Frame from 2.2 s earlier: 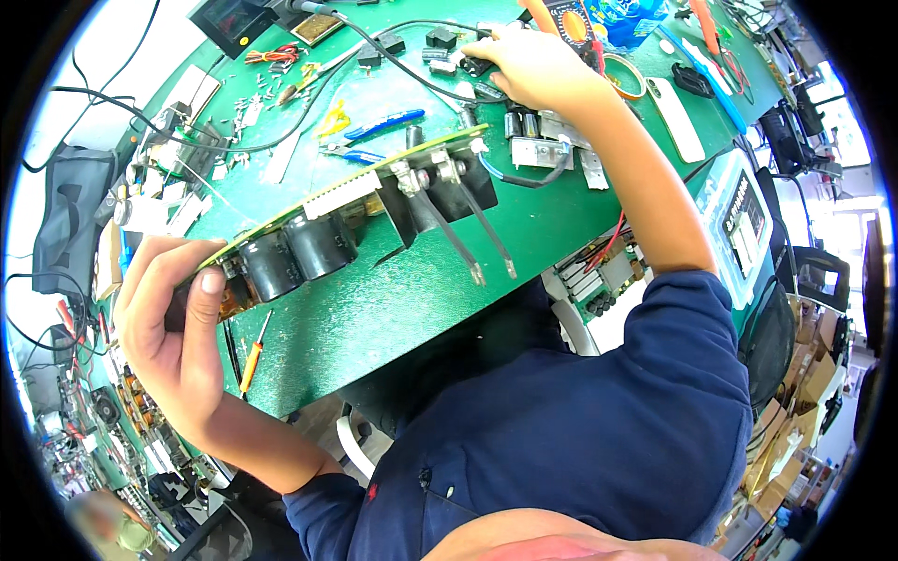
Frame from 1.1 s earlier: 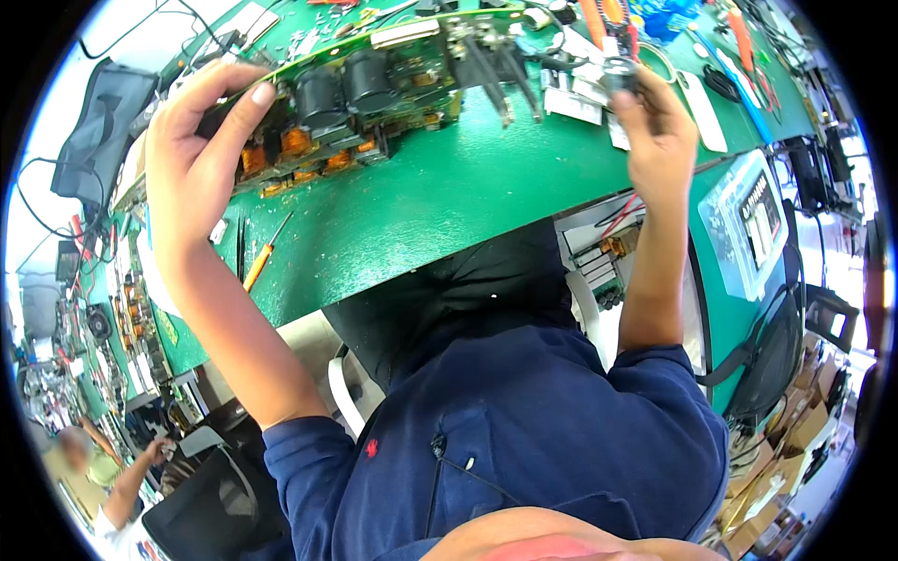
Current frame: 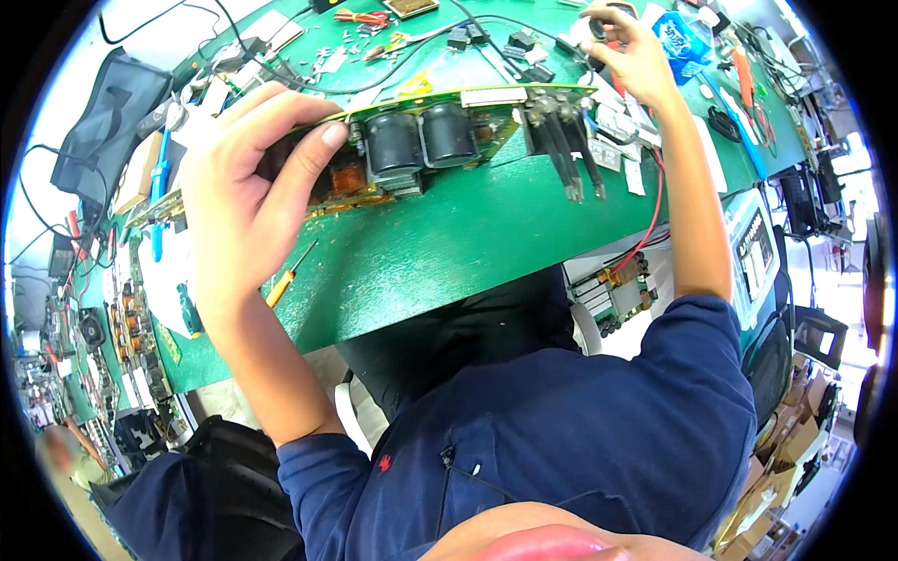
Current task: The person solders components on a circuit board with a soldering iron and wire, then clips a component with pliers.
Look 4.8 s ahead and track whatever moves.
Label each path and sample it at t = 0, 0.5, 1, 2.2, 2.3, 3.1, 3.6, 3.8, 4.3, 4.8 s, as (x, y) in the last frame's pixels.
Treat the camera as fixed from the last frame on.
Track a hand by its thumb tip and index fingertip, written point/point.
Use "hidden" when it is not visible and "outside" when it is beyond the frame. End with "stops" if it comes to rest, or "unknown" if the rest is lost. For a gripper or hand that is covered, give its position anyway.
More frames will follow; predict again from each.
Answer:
large green circuit board: (386, 147) (386, 151) (356, 158) (341, 159) (341, 159) (331, 161) (332, 159) (337, 161) (338, 157) (326, 186)
white-wrapped cylindrical capacitor: (586, 31) (673, 240) (634, 324) (590, 293) (591, 297) (605, 433) (598, 429) (581, 384) (566, 357) (490, 295)
left hand: (335, 128)/(324, 119) (298, 122)/(288, 111) (312, 92)/(309, 81) (328, 85)/(321, 79) (328, 84)/(321, 81) (314, 81)/(310, 76) (318, 82)/(311, 75) (320, 81)/(313, 77) (325, 87)/(316, 79) (339, 106)/(322, 105)
right hand: (592, 49)/(590, 25) (699, 260)/(666, 192) (601, 314)/(660, 288) (626, 269)/(568, 265) (625, 271)/(569, 271) (573, 411)/(653, 387) (571, 398)/(643, 395) (557, 370)/(611, 346) (559, 350)/(594, 312) (498, 286)/(510, 264)

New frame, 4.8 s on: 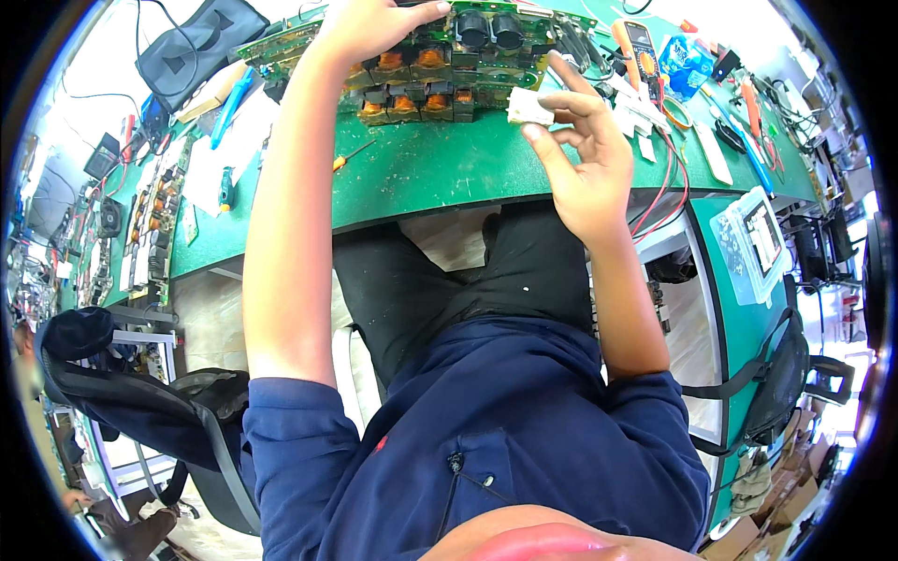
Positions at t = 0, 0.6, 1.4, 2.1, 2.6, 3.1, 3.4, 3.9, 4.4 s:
large green circuit board: (414, 63) (419, 69) (420, 60) (423, 63) (419, 60) (422, 66) stops
white-wrapped cylindrical capacitor: (530, 108) (543, 90) (526, 75) (536, 53) (535, 45) (536, 60) stops
left hand: (445, 7)/(429, 13) (443, 6)/(433, 4) (439, 10)/(431, 7) (433, 12)/(422, 10) (436, 14)/(430, 8) (433, 26)/(423, 19) (435, 27)/(427, 19) (429, 34)/(419, 27) (430, 33)/(416, 27)
right hand: (535, 129)/(544, 101) (553, 108)/(550, 86) (533, 85)/(529, 73) (540, 70)/(548, 60) (544, 59)/(536, 55) (548, 74)/(527, 68) (543, 72)/(521, 68) (517, 75)/(520, 63) (529, 79)/(524, 63)

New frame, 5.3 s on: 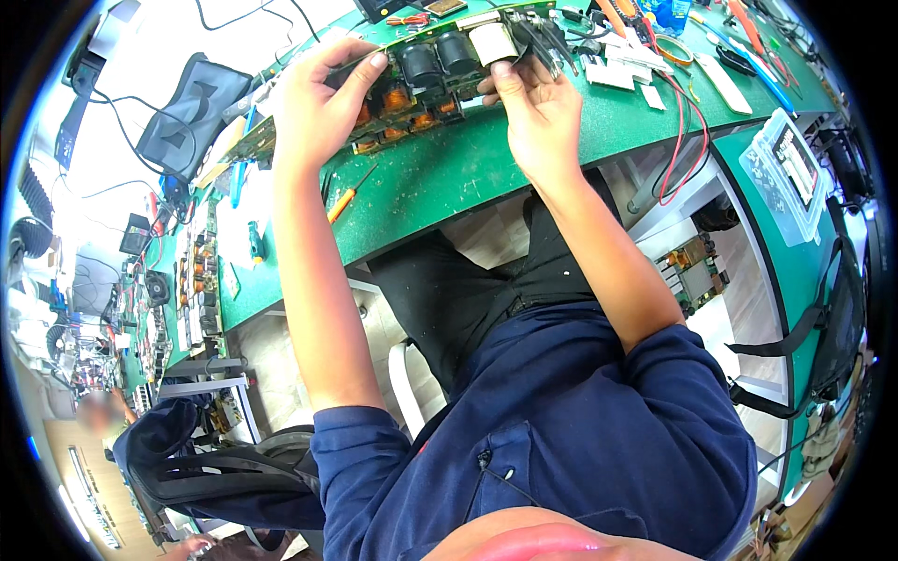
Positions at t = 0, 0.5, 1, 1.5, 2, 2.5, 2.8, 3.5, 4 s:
large green circuit board: (390, 93) (395, 92) (396, 90) (396, 92) (397, 96) (403, 104) (403, 109) (454, 134) (455, 170)
white-wrapped cylindrical capacitor: (492, 43) (496, 44) (496, 41) (493, 43) (498, 58) (503, 75) (503, 81) (511, 133) hidden
left hand: (382, 58)/(369, 53) (381, 57)/(375, 52) (382, 52)/(373, 47) (383, 52)/(369, 48) (382, 70)/(374, 64) (382, 88)/(374, 79) (380, 94)/(372, 86) (386, 146)/(374, 120) (412, 192)/(400, 162)
right hand: (499, 64)/(496, 53) (508, 62)/(498, 56) (503, 64)/(502, 48) (483, 66)/(498, 48) (500, 76)/(496, 64) (506, 94)/(501, 73) (505, 104)/(506, 81) (507, 154)/(504, 127) (518, 198)/(510, 169)

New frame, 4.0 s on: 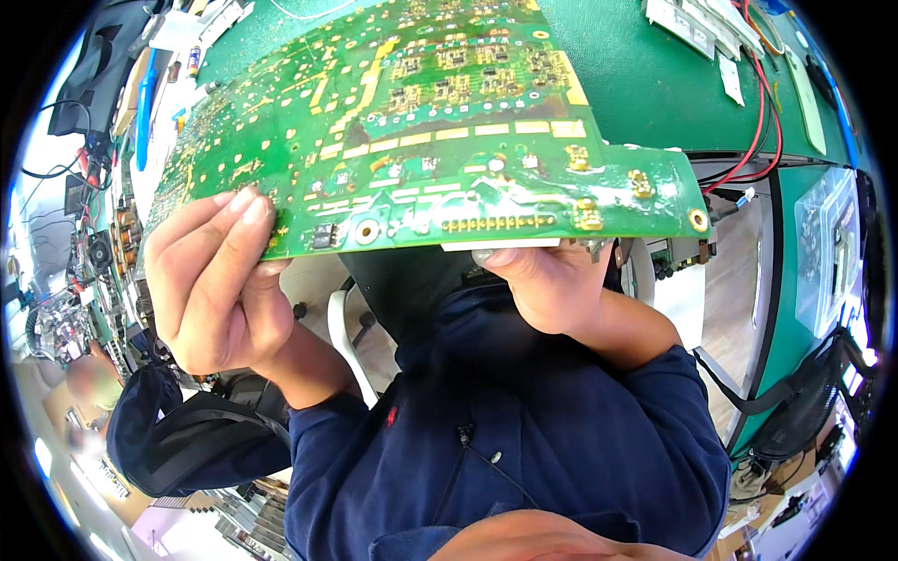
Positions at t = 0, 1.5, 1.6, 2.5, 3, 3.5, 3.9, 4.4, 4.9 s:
large green circuit board: (379, 140) (417, 194) (416, 167) (387, 156) (370, 153) (364, 133) stops
white-wrapped cylindrical capacitor: hidden hidden (518, 245) (548, 277) (550, 310) (505, 333) (456, 325) (365, 321) (319, 283)
left hand: (286, 236)/(251, 200) (325, 247)/(322, 230) (297, 229)/(296, 210) (382, 211)/(381, 199) (402, 220)/(399, 204) (525, 384)/(472, 313) (495, 343)/(447, 277) (421, 337)/(332, 268) (361, 327)/(289, 214)
right hand: (469, 269)/(465, 198) (538, 268)/(505, 205) (539, 276)/(504, 211) (591, 294)/(523, 262) (561, 339)/(542, 263) (492, 346)/(527, 313) (591, 300)/(622, 280) outside outside

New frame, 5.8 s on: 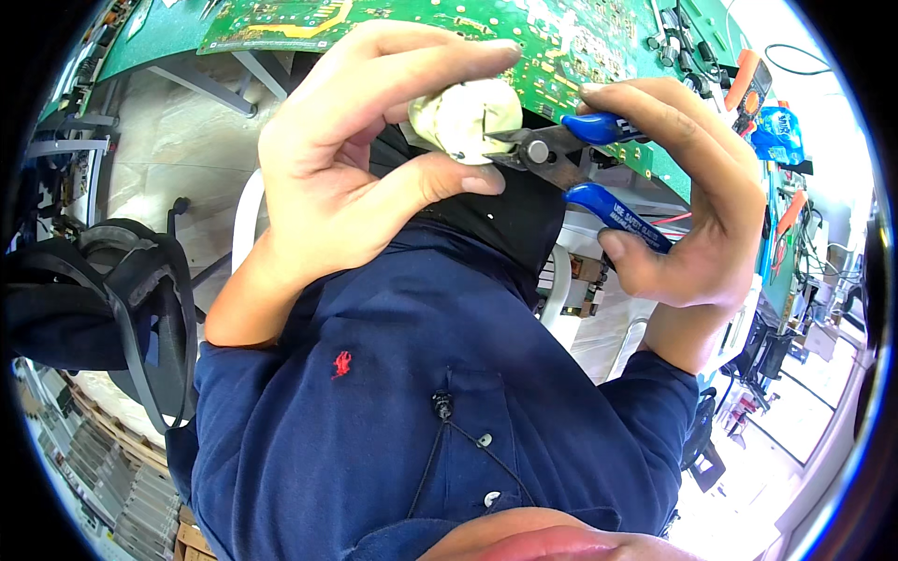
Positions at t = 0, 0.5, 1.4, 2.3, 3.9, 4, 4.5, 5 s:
white-wrapped cylindrical capacitor: (467, 119) (427, 128) (409, 152) (415, 135) (383, 155) (381, 143) (367, 114) (565, 170)
blue-handled cutting pliers: (582, 161) (523, 159) (499, 188) (504, 179) (510, 192) (519, 182) (689, 163) (744, 162)
left hand: (484, 192)/(482, 48) (425, 182)/(422, 61) (374, 168)/(399, 86) (390, 191)/(415, 64) (373, 204)/(370, 72) (374, 187)/(368, 63) (403, 153)/(385, 56) (552, 185)/(597, 115)
right hand: (623, 223)/(609, 90) (573, 210)/(555, 90) (553, 263)/(501, 114) (584, 236)/(511, 103) (601, 263)/(509, 127) (609, 248)/(535, 110) (756, 130)/(758, 104) (782, 179)/(761, 120)

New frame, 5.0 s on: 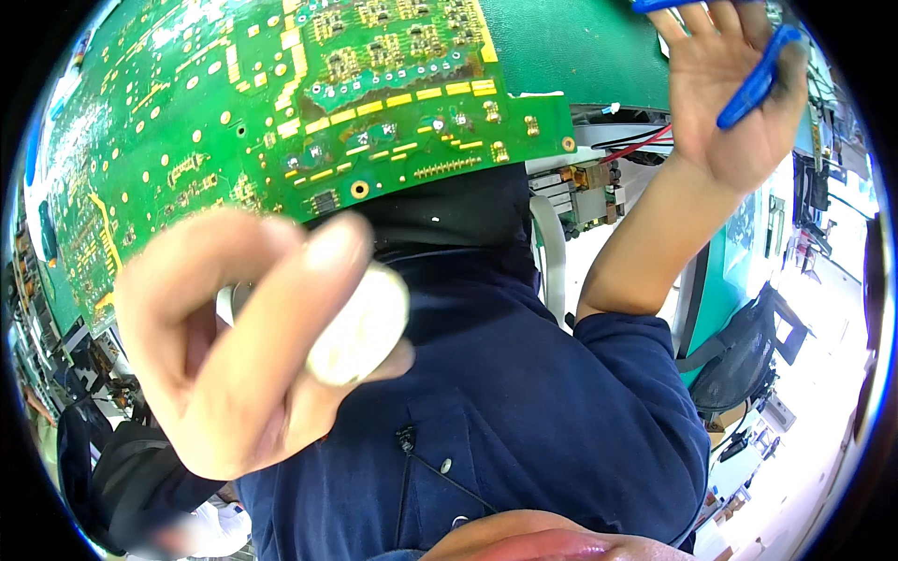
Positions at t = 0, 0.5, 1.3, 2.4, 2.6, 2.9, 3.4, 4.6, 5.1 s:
large green circuit board: (274, 112) (274, 112) (274, 112) (274, 112) (274, 112) (292, 134) (314, 139) (315, 149) (325, 149)
white-wrapped cylindrical capacitor: (358, 327) (461, 109) outside stops
blue-handled cutting pliers: (744, 49) (765, 98) (630, 188) (709, 77) (638, 58) (613, 71) (629, 79) (623, 120) (617, 103)
left hand: (365, 338)/(328, 230) outside (553, 316)/(608, 297) (503, 335)/(493, 277) (393, 262)/(384, 224) (357, 235)/(382, 193) (363, 204)/(375, 170) (361, 200)/(362, 161) (388, 202)/(381, 172)

